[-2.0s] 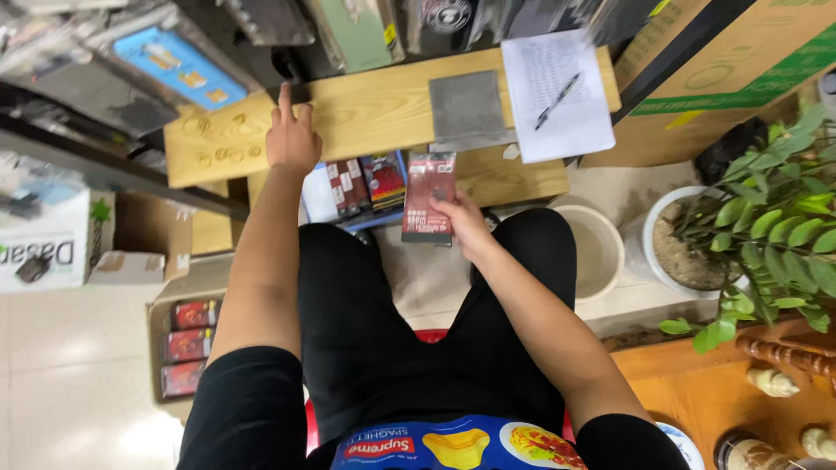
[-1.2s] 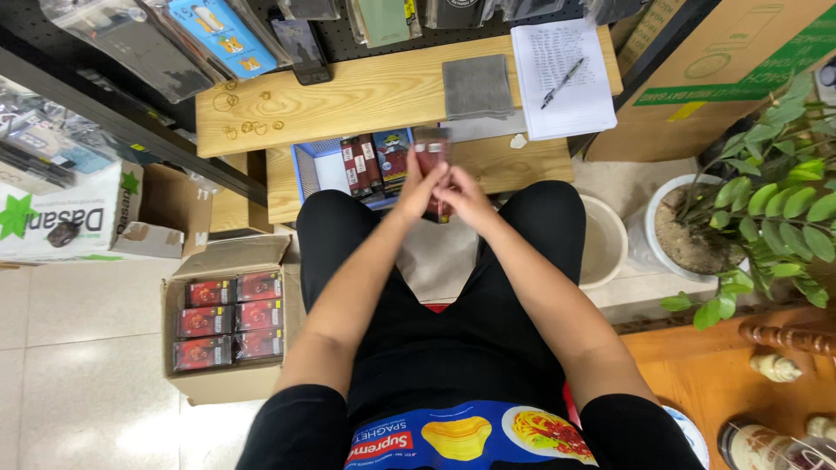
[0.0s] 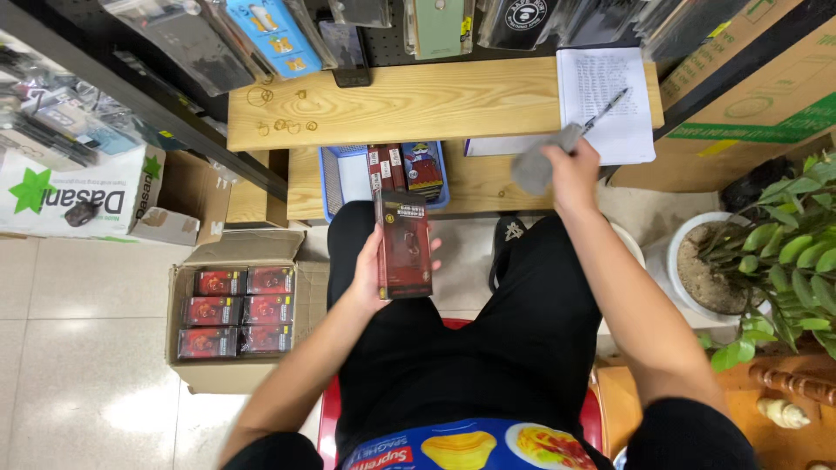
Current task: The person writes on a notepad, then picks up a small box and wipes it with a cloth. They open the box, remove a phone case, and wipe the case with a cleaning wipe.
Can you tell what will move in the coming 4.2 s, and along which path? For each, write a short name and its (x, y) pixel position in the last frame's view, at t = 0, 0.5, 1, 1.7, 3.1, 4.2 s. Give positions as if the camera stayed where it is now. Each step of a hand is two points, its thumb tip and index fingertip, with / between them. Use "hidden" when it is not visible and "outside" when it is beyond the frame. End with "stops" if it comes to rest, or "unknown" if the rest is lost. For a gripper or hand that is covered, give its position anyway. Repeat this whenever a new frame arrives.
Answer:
red screen protector box: (404, 244) (450, 304) (424, 263) (443, 319) (432, 338) (430, 346)
grey cleaning cloth: (542, 159) (448, 270) (421, 336) (442, 276) (455, 320) (456, 330)
left hand: (380, 225)/(420, 226) (432, 265)/(459, 269) (380, 253)/(443, 251) (428, 277)/(456, 265) (431, 347)/(448, 300) (431, 345)/(451, 303)
right hand: (543, 156)/(552, 147) (433, 291)/(436, 244) (409, 372)/(389, 335) (433, 297)/(420, 247) (489, 335)/(443, 295) (478, 326)/(439, 300)

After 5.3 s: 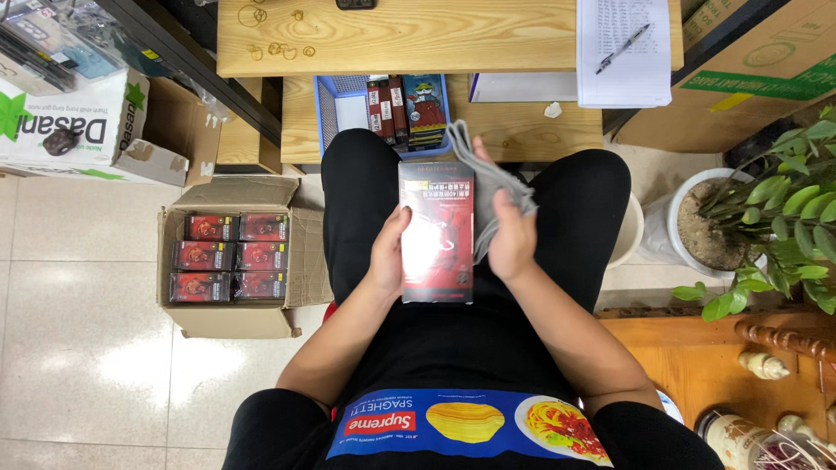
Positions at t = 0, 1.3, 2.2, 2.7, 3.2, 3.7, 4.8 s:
red screen protector box: (436, 231) (429, 216) (370, 170) (422, 217) (373, 176) (366, 174) (376, 172)
grey cleaning cloth: (491, 187) (457, 176) (472, 253) (478, 207) (453, 242) (470, 250) (458, 243)
left hand: (411, 216)/(432, 195) (407, 194)/(416, 174) (334, 166)/(333, 146) (394, 211)/(386, 177) (340, 173)/(338, 151) (325, 168)/(354, 145) (356, 151)/(373, 158)
right hand: (500, 192)/(477, 155) (455, 208)/(444, 165) (474, 239)/(467, 222) (468, 224)/(456, 173) (454, 247)/(439, 211) (483, 239)/(486, 218) (487, 232)/(471, 207)

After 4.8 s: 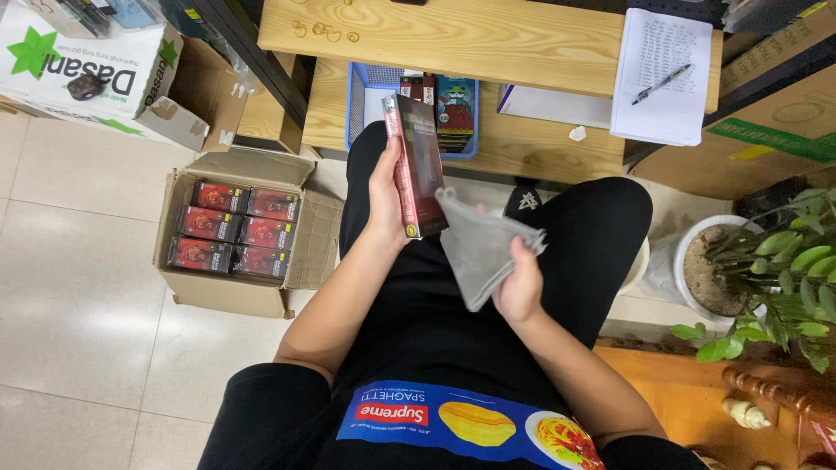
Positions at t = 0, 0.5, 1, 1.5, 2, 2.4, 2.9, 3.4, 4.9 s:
red screen protector box: (415, 166) (447, 215) (408, 162) (465, 240) (423, 169) (471, 250) (427, 168) (438, 170) (466, 260)
grey cleaning cloth: (483, 248) (464, 196) (465, 263) (472, 186) (466, 279) (482, 188) (446, 261) (510, 251) (503, 198)
left hand: (400, 142)/(414, 152) (457, 187)/(462, 158) (401, 138)/(396, 127) (458, 199)/(446, 162) (407, 163)/(394, 136) (468, 218)/(455, 177) (411, 167)/(396, 135) (436, 181)/(427, 153) (469, 226)/(487, 200)
right hand: (516, 242)/(501, 215) (460, 240)/(452, 191) (481, 274)/(446, 235) (480, 232)/(461, 188) (495, 299)/(448, 264) (489, 230)/(470, 183) (460, 312)/(427, 263) (543, 245)/(522, 219) (472, 241)/(477, 192)

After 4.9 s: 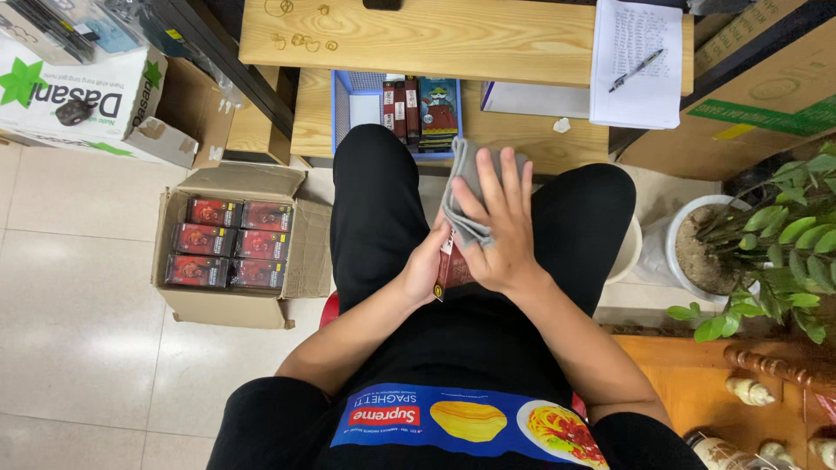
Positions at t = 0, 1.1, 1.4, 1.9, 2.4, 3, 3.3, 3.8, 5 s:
red screen protector box: (451, 255) (456, 237) (446, 240) (444, 181) (407, 164) (448, 224) (449, 190) (398, 166) (365, 154)
grey cleaning cloth: (478, 189) (468, 173) (465, 179) (442, 230) (458, 260) (471, 175) (445, 208) (477, 248) (489, 225)
left hand: (451, 220)/(468, 194) (453, 214)/(466, 187) (443, 213)/(458, 189) (413, 187)/(440, 183) (374, 164)/(397, 153) (442, 209)/(462, 183) (424, 190)/(445, 168) (381, 164)/(392, 150) (341, 146)/(379, 140)
right hand: (452, 234)/(451, 185) (466, 223)/(455, 169) (439, 228)/(454, 167) (421, 278)/(409, 236) (476, 268)/(438, 239) (470, 200)/(467, 152) (432, 251)/(415, 211) (508, 247)/(501, 224) (511, 233)/(493, 202)

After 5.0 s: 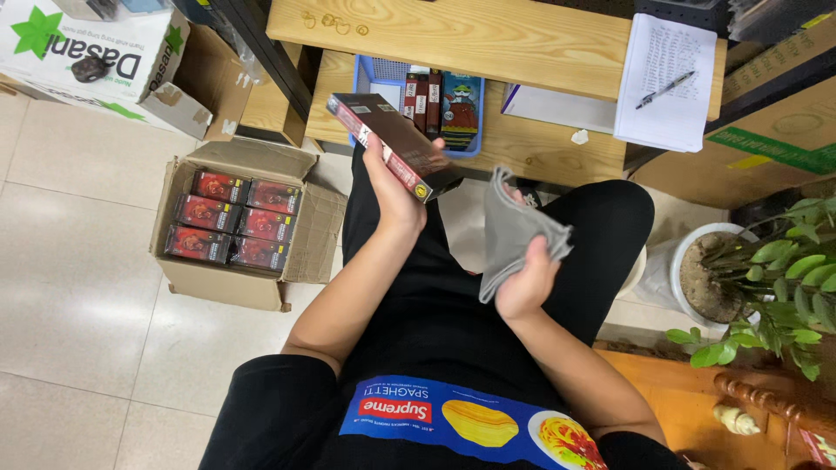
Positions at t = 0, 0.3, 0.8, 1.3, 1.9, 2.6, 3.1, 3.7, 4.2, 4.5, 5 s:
red screen protector box: (393, 146) (405, 158) (405, 161) (412, 185) (442, 203) (400, 159) (427, 172) (466, 198) (473, 182) (446, 197) (457, 193)
grey cleaning cloth: (515, 232) (450, 217) (451, 221) (492, 203) (493, 210) (514, 228) (490, 228) (501, 231) (539, 236) (506, 245) (465, 215)
left hand: (370, 136)/(408, 134) (379, 147)/(420, 136) (372, 158)/(410, 136) (435, 233)/(384, 154) (489, 259)/(430, 168) (418, 171)/(384, 141) (408, 160)/(430, 156) (471, 222)/(480, 166) (439, 173)/(428, 132) (427, 190)/(444, 201) (427, 181)/(468, 188)
right hand: (537, 242)/(521, 210) (458, 269)/(452, 211) (480, 243)/(468, 201) (520, 202)/(494, 177) (517, 195)/(488, 186) (520, 251)/(520, 221) (496, 191)/(497, 202) (522, 214)/(500, 209) (501, 233)/(515, 206) (519, 233)/(512, 233) (434, 264)/(424, 227)

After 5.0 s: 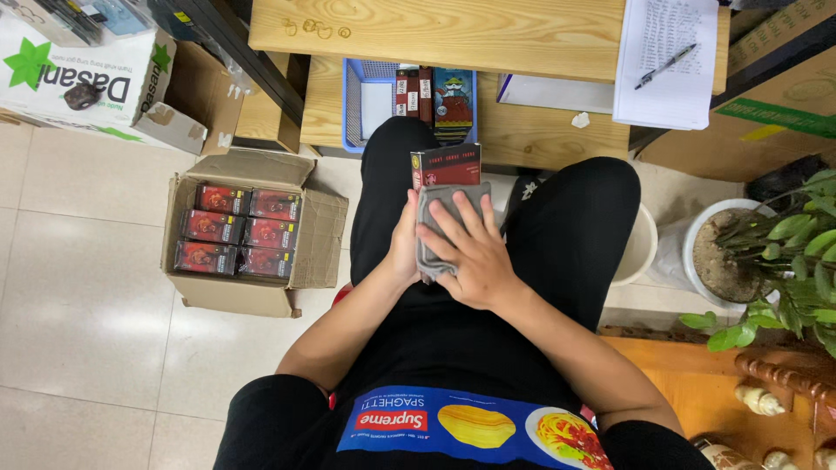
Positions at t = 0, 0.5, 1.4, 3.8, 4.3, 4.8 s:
red screen protector box: (445, 196) (455, 224) (441, 221) (431, 224) (432, 210) (447, 213)
grey cleaning cloth: (448, 225) (504, 156) (554, 48) (575, 47) stops
left hand: (414, 187)/(457, 190) (431, 202)/(461, 214) (417, 194)/(458, 203) (400, 203)/(452, 206) (389, 192)/(460, 189) (396, 192)/(481, 187)
right hand: (428, 270)/(414, 233) (523, 136)/(503, 141) (587, 58)/(585, 63) unknown

